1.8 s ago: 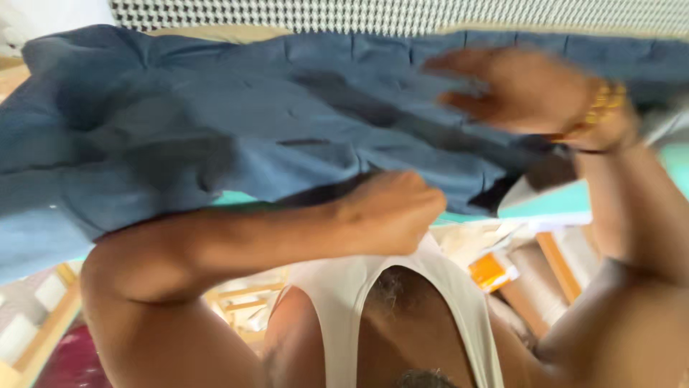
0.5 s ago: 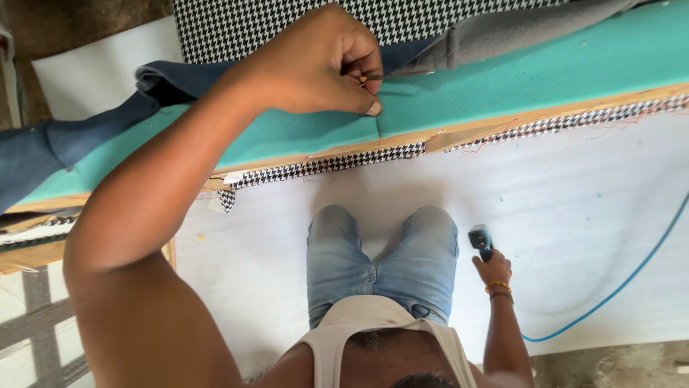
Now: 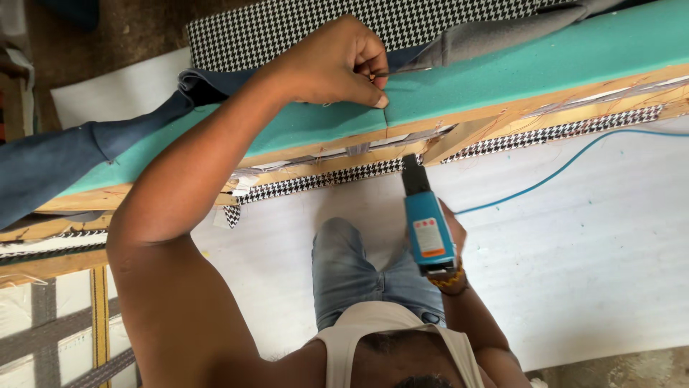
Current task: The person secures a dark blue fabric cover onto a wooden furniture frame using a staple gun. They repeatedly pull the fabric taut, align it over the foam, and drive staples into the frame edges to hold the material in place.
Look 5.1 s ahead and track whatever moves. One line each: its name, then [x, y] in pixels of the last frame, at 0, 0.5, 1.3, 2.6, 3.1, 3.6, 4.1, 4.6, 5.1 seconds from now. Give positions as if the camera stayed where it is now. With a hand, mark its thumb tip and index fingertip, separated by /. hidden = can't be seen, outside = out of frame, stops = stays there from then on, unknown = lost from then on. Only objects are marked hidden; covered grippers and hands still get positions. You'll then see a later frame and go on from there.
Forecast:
blue pneumatic staple gun: [426, 221] [408, 204] [421, 231] [438, 246] [403, 197] [400, 200] [427, 237] [408, 199] [409, 196]
long metal upholstery needle: [398, 72] [398, 72] hidden hidden [399, 107] [409, 109] [369, 169] [363, 160] [356, 151]
left hand: [380, 106]/[372, 92] [379, 105]/[373, 92] [371, 129]/[367, 120] [383, 184]/[384, 169] [381, 125]/[379, 119] [393, 123]/[390, 117] [377, 172]/[390, 151] [381, 159]/[383, 147] [381, 160]/[385, 146]
right hand: [431, 225]/[428, 201] [385, 213]/[399, 191] [404, 237]/[418, 224] [414, 236]/[428, 226] [385, 206]/[408, 178] [380, 202]/[405, 173] [409, 232]/[428, 215] [393, 204]/[415, 178] [395, 203]/[419, 175]

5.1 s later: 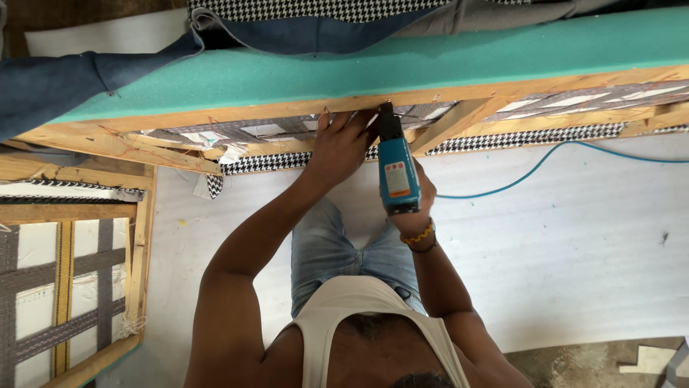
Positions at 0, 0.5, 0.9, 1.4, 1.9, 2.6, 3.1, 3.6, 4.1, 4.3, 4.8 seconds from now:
blue pneumatic staple gun: [396, 168] [461, 226] [462, 265] [454, 262] [447, 269] stops
long metal upholstery needle: [351, 120] [346, 110] hidden hidden hidden hidden hidden [340, 211] [339, 220] [340, 220] [334, 221]
left hand: [372, 136]/[377, 123] [357, 135]/[365, 120] [357, 145]/[361, 135] [326, 244]/[323, 243] [307, 260]/[305, 260] [316, 258]/[314, 259] [311, 257]/[310, 256] [326, 221]/[330, 213] [325, 225]/[323, 223] [323, 222]/[319, 222] [315, 230]/[316, 228]
right hand: [381, 179]/[405, 153] [452, 238]/[473, 224] [443, 261]/[468, 255] [438, 253]/[448, 254] [334, 220]/[330, 212] [325, 137]/[320, 135] [333, 199]/[328, 201] [341, 235]/[340, 232] [339, 248]/[337, 244] [354, 195]/[349, 194] [338, 243]/[337, 239]

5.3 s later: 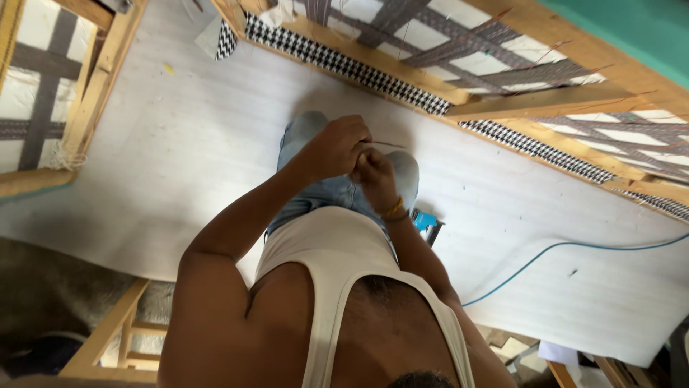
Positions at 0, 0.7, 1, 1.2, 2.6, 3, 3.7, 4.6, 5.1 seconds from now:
long metal upholstery needle: [382, 143] [380, 143] [390, 142] [363, 134] hidden hidden hidden [493, 84] [517, 75]
dark blue fabric cover: outside outside outside outside outside outside outside [372, 41] [372, 41]
left hand: [363, 142]/[366, 141] [360, 144]/[360, 145] [366, 137]/[368, 135] [372, 135]/[372, 129] [424, 14]/[420, 6] [441, 45]/[407, 44] [440, 83]/[409, 83] [476, 86]/[431, 85] [491, 69]/[454, 89]
right hand: [359, 152]/[353, 154] [354, 161]/[352, 163] [395, 116]/[397, 114] [372, 121]/[365, 118] [430, 121]/[430, 110] [596, 4]/outside outside outside [420, 18]/[421, 13]

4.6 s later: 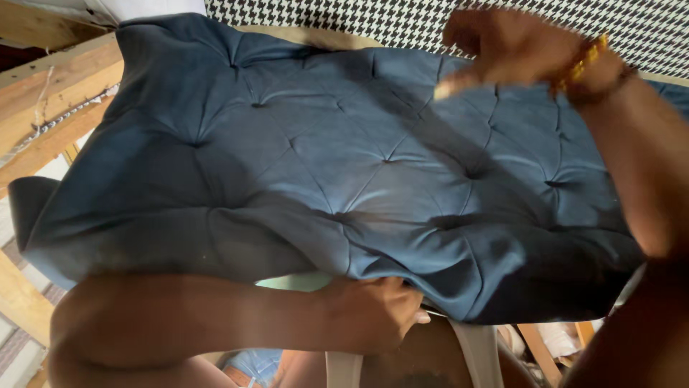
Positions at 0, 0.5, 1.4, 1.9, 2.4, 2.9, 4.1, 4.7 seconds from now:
blue pneumatic staple gun: hidden hidden hidden hidden hidden hidden [455, 196] [395, 216]
long metal upholstery needle: [433, 314] [447, 318] [451, 336] [460, 340] [441, 329] [402, 284] [430, 195] hidden
left hand: [416, 326]/[389, 311] [425, 325]/[406, 313] [425, 344]/[410, 331] [436, 343]/[413, 331] [390, 339]/[401, 316] [382, 286]/[378, 279] [373, 220]/[367, 211] unknown
right hand: [436, 80]/[447, 46] [407, 117]/[415, 74] [399, 174]/[385, 174] [383, 182]/[382, 178] [515, 167]/[505, 124] unknown

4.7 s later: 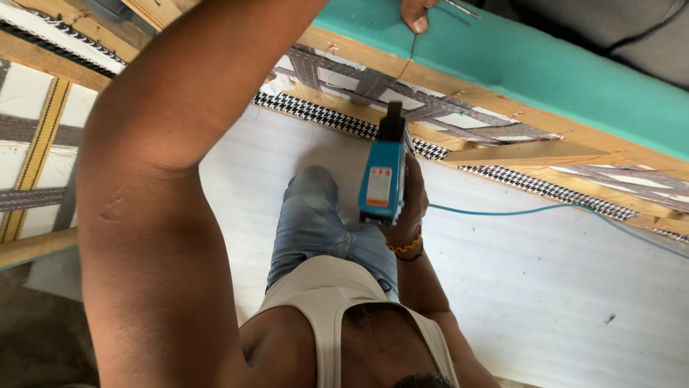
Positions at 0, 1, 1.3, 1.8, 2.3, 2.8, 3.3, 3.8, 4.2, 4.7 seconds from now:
blue pneumatic staple gun: [384, 172] [387, 165] [391, 217] [383, 165] [384, 158] [388, 169] [387, 151] [379, 200] [387, 151] [386, 144]
long metal upholstery needle: hidden [471, 1] [380, 146] [397, 125] [417, 101] [439, 73] [464, 44] [400, 121] hidden hidden
right hand: [369, 188]/[409, 162] [371, 181]/[401, 159] [386, 224]/[399, 203] [372, 181]/[403, 158] [366, 187]/[405, 159] [367, 187]/[402, 161] [361, 166]/[402, 140] [367, 210]/[391, 184] [367, 179]/[402, 152] [374, 181]/[409, 153]

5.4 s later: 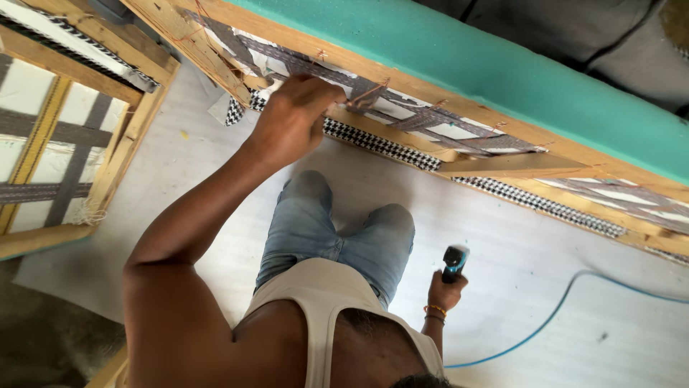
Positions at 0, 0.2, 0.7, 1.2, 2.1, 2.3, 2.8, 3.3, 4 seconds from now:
blue pneumatic staple gun: [454, 264] [451, 272] [386, 294] stops
long metal upholstery needle: [361, 97] [376, 105] [378, 117] [352, 111] [256, 136] [288, 137] [297, 143] [306, 148] [294, 154]
left hand: [316, 108]/[340, 96] [329, 114]/[351, 100] [353, 114]/[358, 103] [327, 96]/[328, 87] [248, 151]/[251, 149] [266, 146]/[268, 140] [285, 156]/[290, 143] [285, 152]/[280, 147] [273, 155]/[274, 152]
right hand: [440, 263]/[461, 266] [434, 266]/[459, 272] [440, 221]/[443, 221] [375, 117]/[377, 104] [285, 93]/[279, 93] [287, 140]/[285, 137] [304, 166]/[302, 160] [293, 153]/[293, 155] [296, 181]/[293, 176]

